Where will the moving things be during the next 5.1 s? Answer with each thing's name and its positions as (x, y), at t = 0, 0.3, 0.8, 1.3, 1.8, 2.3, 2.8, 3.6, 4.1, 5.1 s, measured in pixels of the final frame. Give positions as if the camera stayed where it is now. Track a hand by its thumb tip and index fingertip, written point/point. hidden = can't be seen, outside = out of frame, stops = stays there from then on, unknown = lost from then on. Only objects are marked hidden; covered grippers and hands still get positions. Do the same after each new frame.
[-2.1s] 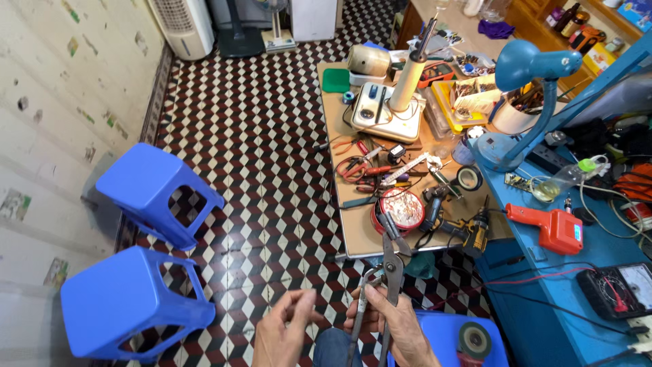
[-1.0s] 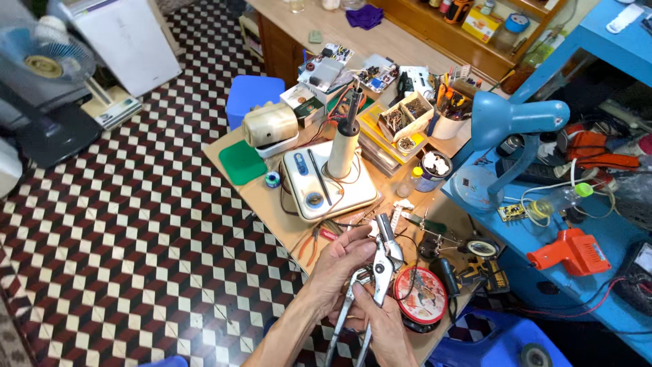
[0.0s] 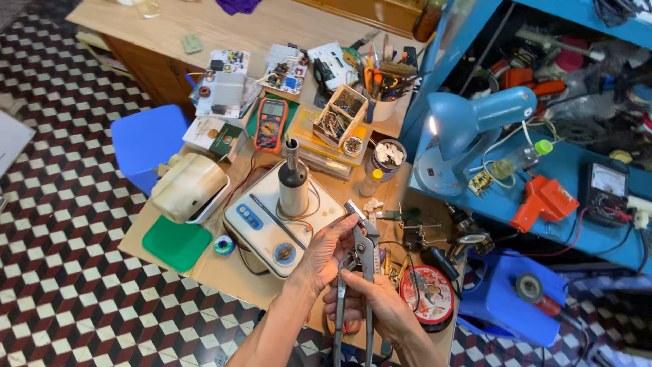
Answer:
large metal slip-joint pliers: (362, 269) (349, 252) (372, 266) (380, 260) (370, 248) (366, 242) (370, 225) (389, 222) (391, 219) (390, 226)
short shiny metal tube: (356, 212) (355, 197) (361, 186) (353, 188) (360, 187) (363, 193) (378, 186) (410, 185) (414, 184) (399, 184)
left hand: (351, 219)/(357, 218) (351, 203)/(360, 206) (358, 197)/(356, 182) (353, 198)/(354, 190) (356, 194)/(353, 185) (357, 194)/(355, 184) (349, 197)/(345, 179) (328, 213)/(330, 208) (319, 223)/(323, 221) (344, 201)/(347, 201)
right hand: (349, 271)/(337, 286) (336, 250)/(323, 261) (359, 261)/(349, 258) (373, 259)/(362, 260) (367, 249)/(363, 235) (360, 237)/(355, 237) (366, 220)/(356, 225) (390, 215)/(378, 217) (392, 212)/(362, 211) (387, 216)/(376, 227)

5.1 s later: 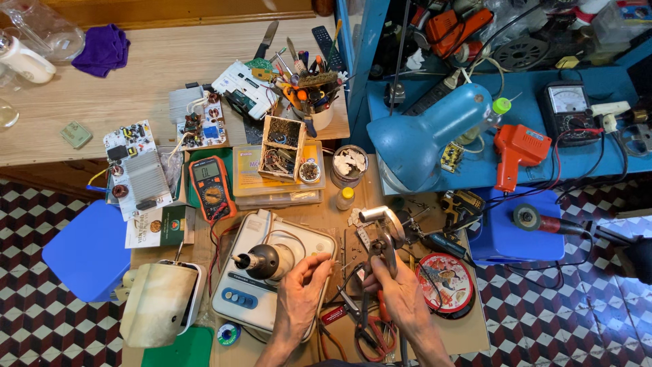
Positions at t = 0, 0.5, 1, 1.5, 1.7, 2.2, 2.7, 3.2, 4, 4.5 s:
large metal slip-joint pliers: (383, 265) (380, 270) (378, 276) (381, 279) (383, 278) (382, 278) (383, 275) (383, 285) (381, 293) (379, 277)
short shiny metal tube: (374, 214) (362, 228) (361, 226) (350, 214) (351, 214) (362, 216) (358, 217) (359, 230) (359, 243) (354, 226)
left hand: (326, 266)/(329, 257) (363, 242)/(349, 210) (359, 244)/(351, 218) (337, 215)/(341, 206) (336, 213)/(342, 206) (349, 213)/(357, 208) (329, 248)/(337, 240) (321, 263)/(332, 256) (326, 251)/(338, 239) (344, 241)/(344, 220)
right hand: (377, 258)/(369, 269) (371, 270)/(366, 273) (369, 270)/(363, 284) (374, 279)/(367, 294) (374, 278)/(363, 290) (374, 273)/(368, 290) (371, 275)/(373, 297) (369, 291)/(371, 307) (366, 297)/(362, 303) (367, 281)/(369, 303)

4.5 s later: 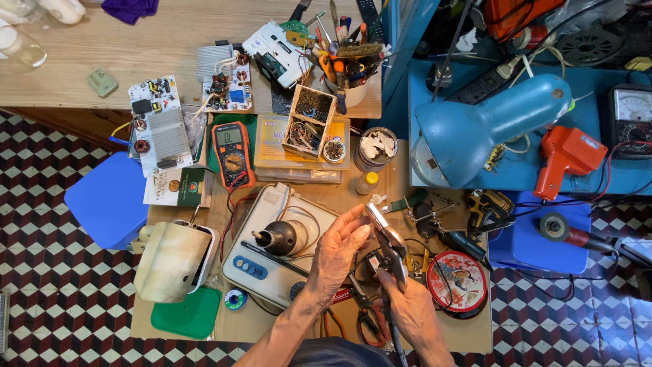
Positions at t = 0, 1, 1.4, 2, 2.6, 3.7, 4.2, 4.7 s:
large metal slip-joint pliers: (394, 270) (395, 271) (391, 275) (400, 291) stops
short shiny metal tube: (376, 215) (377, 214) (370, 217) (348, 223) (345, 229) (360, 220) (363, 221) (369, 223)
left hand: (365, 230)/(366, 207) (365, 215)/(374, 205) (361, 215)/(371, 208) (339, 214)/(351, 216) (336, 223)/(349, 222) (366, 230)/(363, 210) (368, 234)/(365, 214) (364, 224)/(366, 210)
right hand: (381, 273)/(381, 294) (386, 271)/(382, 288) (380, 278)/(379, 303) (393, 289)/(383, 307) (390, 292)/(382, 310) stops

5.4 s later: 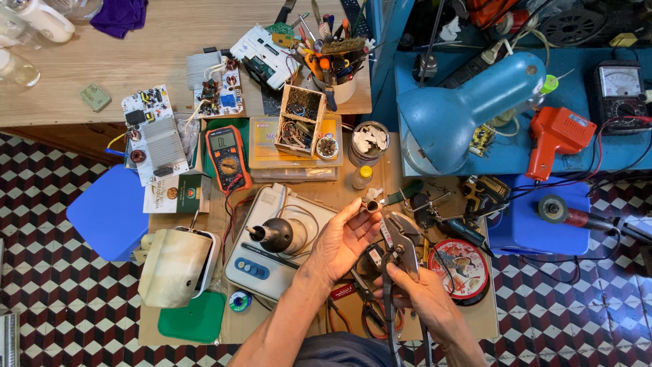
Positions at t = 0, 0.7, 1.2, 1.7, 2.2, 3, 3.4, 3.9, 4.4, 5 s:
large metal slip-joint pliers: (402, 271) (402, 271) (404, 270) (408, 272) (411, 266) (412, 250) (413, 251) (414, 253) (414, 257) (411, 261)
short shiny metal tube: (371, 206) (372, 210) (375, 212) (389, 222) (386, 212) (411, 189) (412, 193) (413, 195) (414, 197) (420, 196)
left hand: (355, 201)/(365, 205) (356, 206)/(364, 200) (360, 210)/(368, 203) (379, 229)/(382, 212) (374, 214)/(375, 198) (371, 248)/(368, 233) (374, 244)/(373, 232) (378, 246)/(377, 236) (378, 247)/(378, 237) (364, 254)/(367, 247)
right hand: (393, 266)/(384, 278) (392, 266)/(380, 281) (394, 265)/(385, 282) (405, 267)/(392, 288) (400, 259)/(388, 275) (407, 234)/(386, 244) (408, 239)/(387, 248) (408, 241)/(390, 250) (404, 248)/(389, 253) (405, 245)/(388, 249)

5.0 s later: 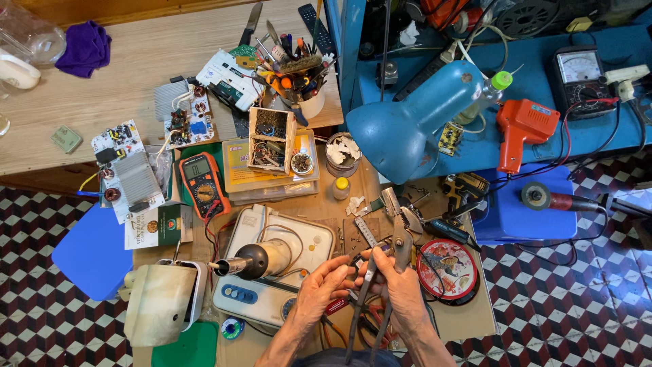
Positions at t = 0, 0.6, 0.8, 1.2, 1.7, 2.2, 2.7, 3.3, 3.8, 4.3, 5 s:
large metal slip-joint pliers: (390, 267) (383, 283) (384, 289) (379, 288) (376, 291) (370, 286) (371, 275) (379, 262) (378, 254) (387, 250) (405, 254)
short shiny metal tube: (391, 202) (367, 224) (363, 217) (367, 224) (373, 233) (360, 223) (352, 210) (379, 209) (378, 201) (367, 201) (366, 214)
left hand: (342, 266)/(348, 257) (357, 212)/(369, 206) (349, 204)/(363, 202) (352, 217)/(365, 212) (359, 223)/(372, 218) (346, 208)/(349, 209) (329, 201)/(342, 199) (369, 217)/(375, 202) (370, 207)/(373, 193) (351, 203)/(352, 197) (335, 214)/(343, 201)
right hand: (381, 252)/(367, 257) (372, 276)/(354, 283) (372, 285)/(355, 286) (368, 285)/(352, 288) (367, 284)/(351, 291) (356, 281)/(355, 296) (354, 267)/(355, 284) (388, 267)/(360, 286) (387, 257)/(357, 276) (371, 252)/(369, 270) (384, 261)/(391, 273)

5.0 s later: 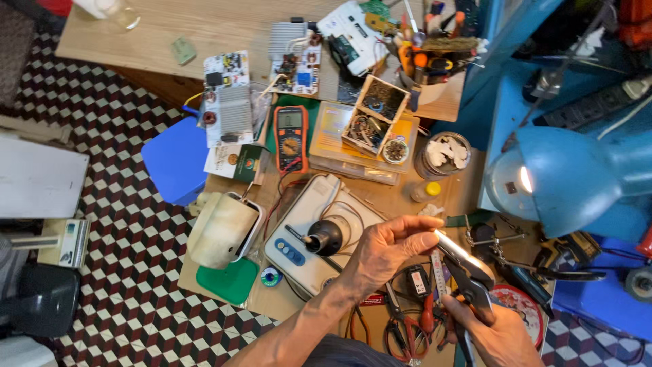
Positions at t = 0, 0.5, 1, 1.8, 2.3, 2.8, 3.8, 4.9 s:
large metal slip-joint pliers: (473, 301) (428, 270) (361, 254) (349, 248) (344, 234) (339, 241) (340, 248) (369, 234)
short shiny metal tube: (451, 246) (360, 241) (298, 245) (287, 247) (289, 240) (286, 242) (289, 246) (309, 232)
left hand: (428, 239)/(438, 226) (291, 275)/(279, 235) (293, 264)/(286, 240) (301, 263)/(283, 240) (300, 251)/(284, 236) (297, 253)/(279, 236) (301, 252)/(286, 242) (307, 257)/(288, 243)
right hand: (446, 298)/(447, 312) (438, 312)/(456, 299) (373, 294)/(438, 313) (363, 280)/(433, 301) (363, 263)/(422, 261) (358, 267)/(420, 283) (359, 280)/(424, 304) (383, 272)/(458, 286)

